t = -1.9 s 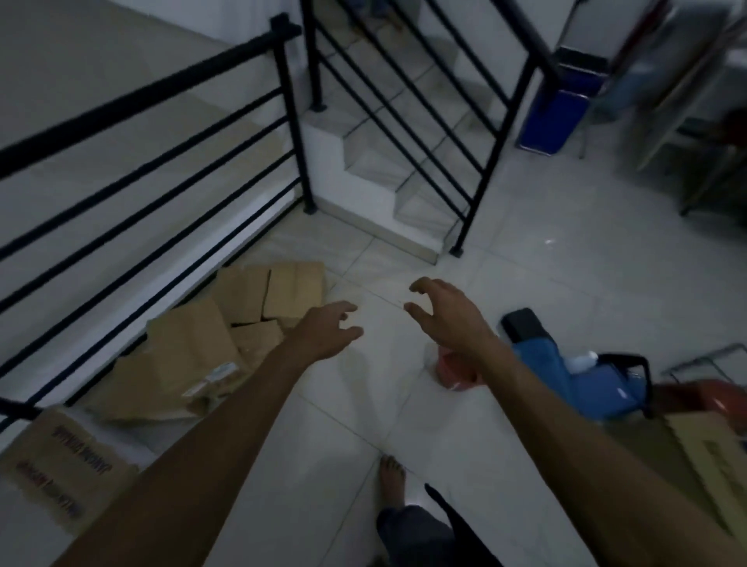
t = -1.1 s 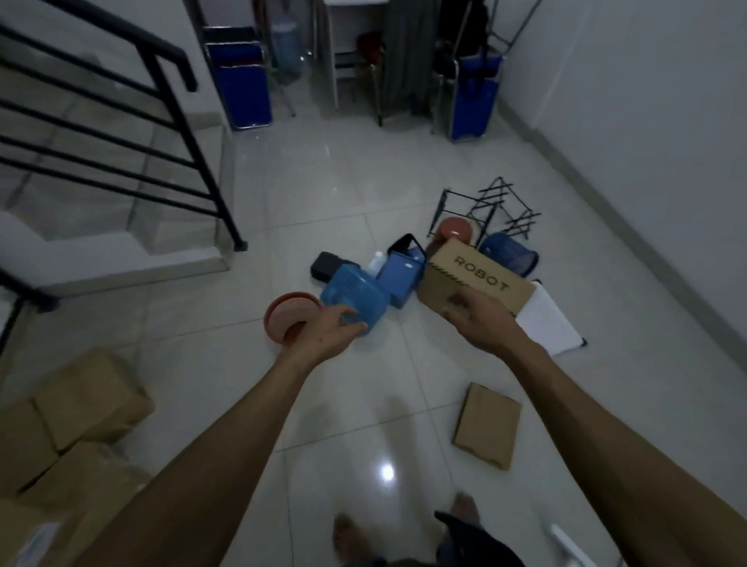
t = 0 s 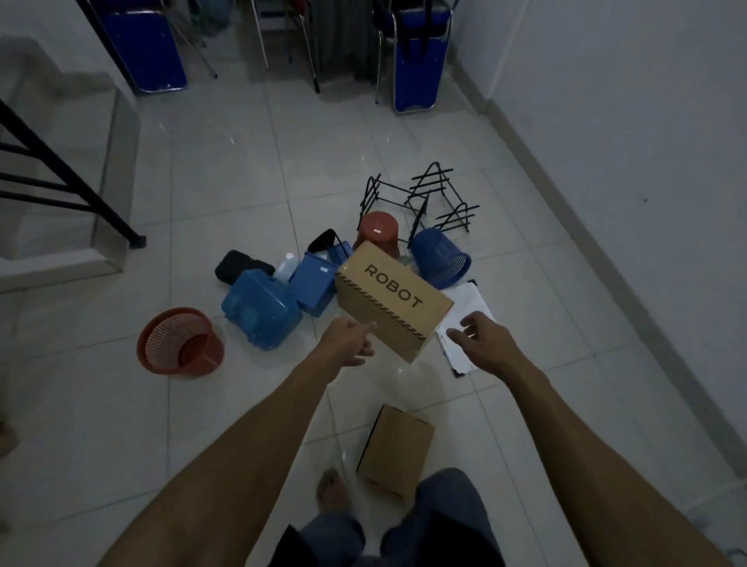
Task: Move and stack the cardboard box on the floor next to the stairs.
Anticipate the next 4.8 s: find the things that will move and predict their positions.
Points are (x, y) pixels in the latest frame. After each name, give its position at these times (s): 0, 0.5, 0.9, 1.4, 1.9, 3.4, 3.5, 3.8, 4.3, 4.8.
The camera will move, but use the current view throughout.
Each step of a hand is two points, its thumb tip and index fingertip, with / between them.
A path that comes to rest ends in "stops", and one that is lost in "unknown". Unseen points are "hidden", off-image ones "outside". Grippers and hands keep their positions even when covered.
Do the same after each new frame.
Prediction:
cardboard box printed ROBOT: (392, 298) (391, 291) (374, 306) (370, 307) (349, 309) outside outside outside outside outside
left hand: (373, 325)/(370, 333) (424, 284)/(418, 291) (416, 299)/(391, 315) (400, 298)/(370, 313) (366, 309)/(330, 314) outside outside outside outside outside
right hand: (448, 328)/(462, 324) (444, 291)/(455, 286) (428, 294)/(439, 286) (412, 302)/(419, 297) (373, 299)/(385, 291) outside outside outside outside outside

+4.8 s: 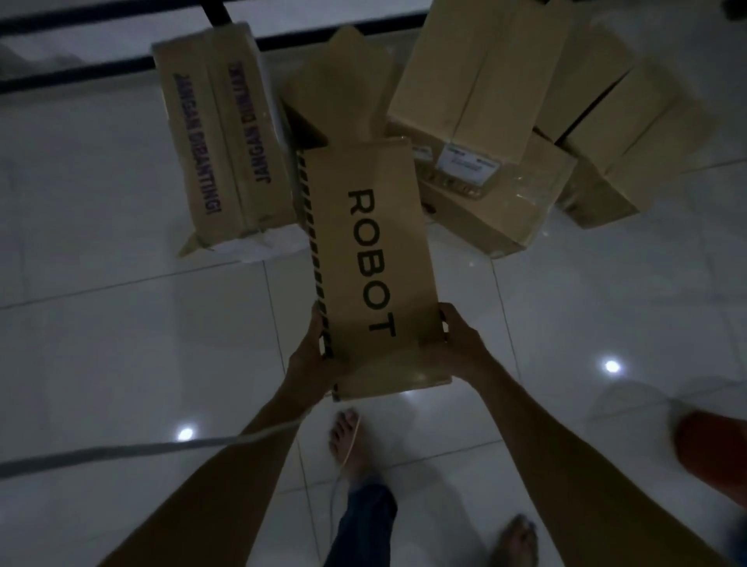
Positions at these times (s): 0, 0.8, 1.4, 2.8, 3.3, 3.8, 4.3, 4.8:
cardboard box printed ROBOT: (371, 267) (350, 227) stops
left hand: (346, 365)/(323, 297) (453, 518)/(424, 461) unknown
right hand: (422, 347)/(430, 309) (534, 490)/(558, 439) unknown

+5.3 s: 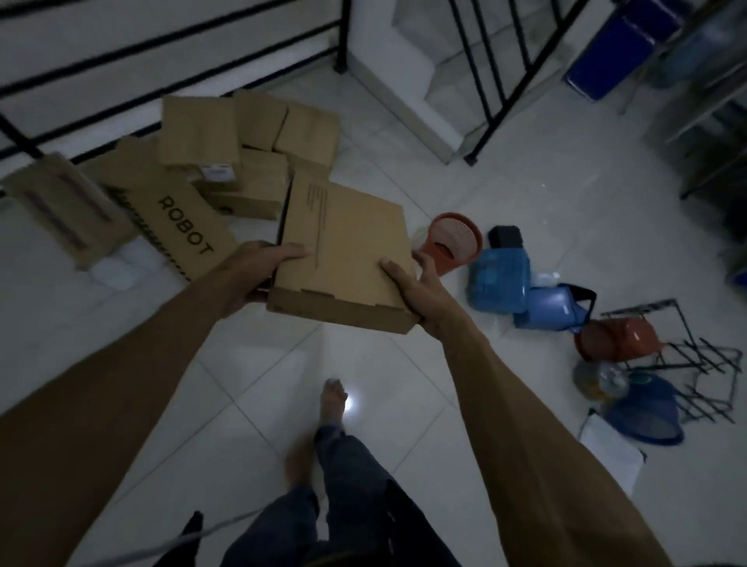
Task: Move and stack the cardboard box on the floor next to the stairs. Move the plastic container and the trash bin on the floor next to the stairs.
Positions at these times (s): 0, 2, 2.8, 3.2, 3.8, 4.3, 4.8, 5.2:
small flat PON ONU cardboard box: (344, 254) (280, 161) (256, 187) (254, 173) stops
right hand: (380, 258)/(406, 252) (272, 119)/(291, 131) (259, 164)/(267, 169) (259, 145)/(263, 151) (247, 128)/(255, 134) (315, 138)/(326, 143) (540, 210)/(538, 213) (621, 246)/(623, 246)

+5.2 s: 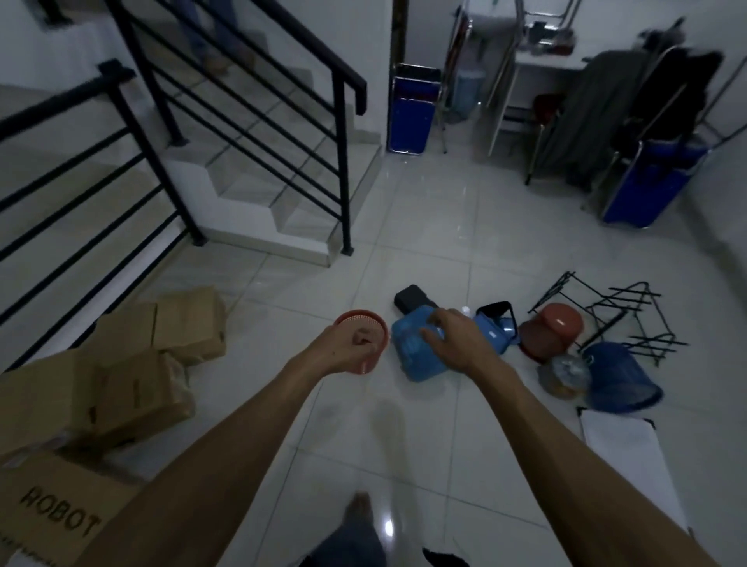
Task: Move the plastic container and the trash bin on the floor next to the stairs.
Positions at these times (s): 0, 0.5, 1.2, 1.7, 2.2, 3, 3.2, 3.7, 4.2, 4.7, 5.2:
translucent blue plastic case: (418, 344) (418, 344) (418, 344) (418, 344) (418, 344) (426, 334) (425, 335) (418, 327) (403, 296) (328, 265) (260, 262)
left hand: (369, 346)/(373, 339) (434, 306)/(425, 303) (498, 273)/(490, 278) (457, 266)/(451, 273) (439, 281)/(439, 284) (441, 312)/(439, 321) (437, 314)/(434, 323) (422, 311)/(421, 319) (403, 283)/(403, 293) (334, 252)/(337, 262) (256, 254)/(260, 253)
right hand: (423, 331)/(431, 323) (492, 311)/(497, 312) (545, 273)/(545, 278) (490, 252)/(491, 259) (464, 275)/(469, 283) (442, 316)/(447, 327) (439, 314)/(445, 328) (425, 314)/(426, 321) (407, 288)/(404, 294) (334, 250)/(336, 265) (275, 267)/(284, 271)

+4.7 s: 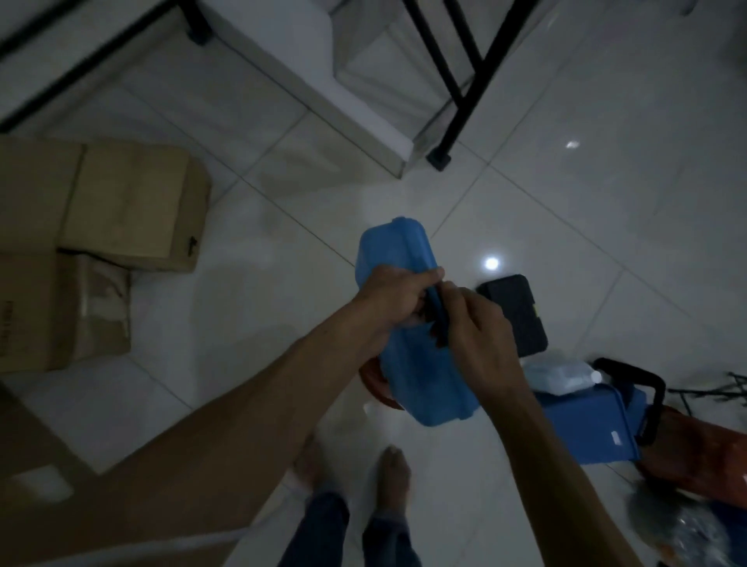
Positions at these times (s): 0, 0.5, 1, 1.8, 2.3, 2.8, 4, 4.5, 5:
translucent blue plastic case: (414, 321) (270, 232) (237, 193) (223, 141) (222, 140) stops
black plastic tool case: (514, 313) (514, 313) (514, 313) (514, 313) (514, 313) (514, 313) (514, 313) (510, 313) (493, 325)
left hand: (444, 272)/(437, 289) (248, 163)/(253, 170) (196, 121)/(206, 127) (209, 151)/(214, 167) unknown
right hand: (450, 282)/(434, 320) (282, 219)/(305, 226) (217, 162)/(224, 166) (206, 101)/(211, 108) (224, 104)/(240, 105) (277, 159)/(288, 166) (554, 343)/(551, 351) (526, 318)/(541, 324) (514, 316)/(516, 332)

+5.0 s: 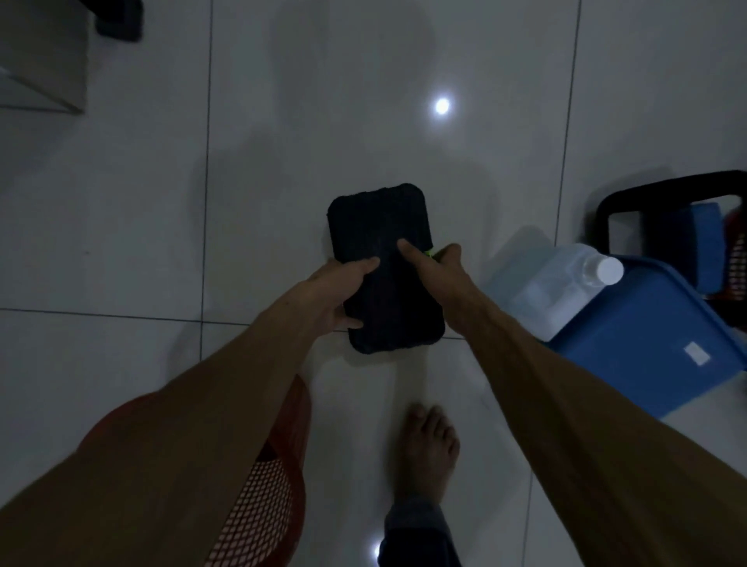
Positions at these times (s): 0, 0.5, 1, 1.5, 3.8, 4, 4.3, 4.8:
black plastic tool case: (386, 268) (361, 260) outside outside outside outside outside outside
left hand: (384, 255)/(367, 268) (348, 231)/(344, 255) outside outside (21, 305)/(11, 291) (15, 313)/(16, 311) (9, 310)/(4, 307) outside
right hand: (398, 243)/(431, 253) (335, 248)/(388, 225) outside outside outside outside outside outside

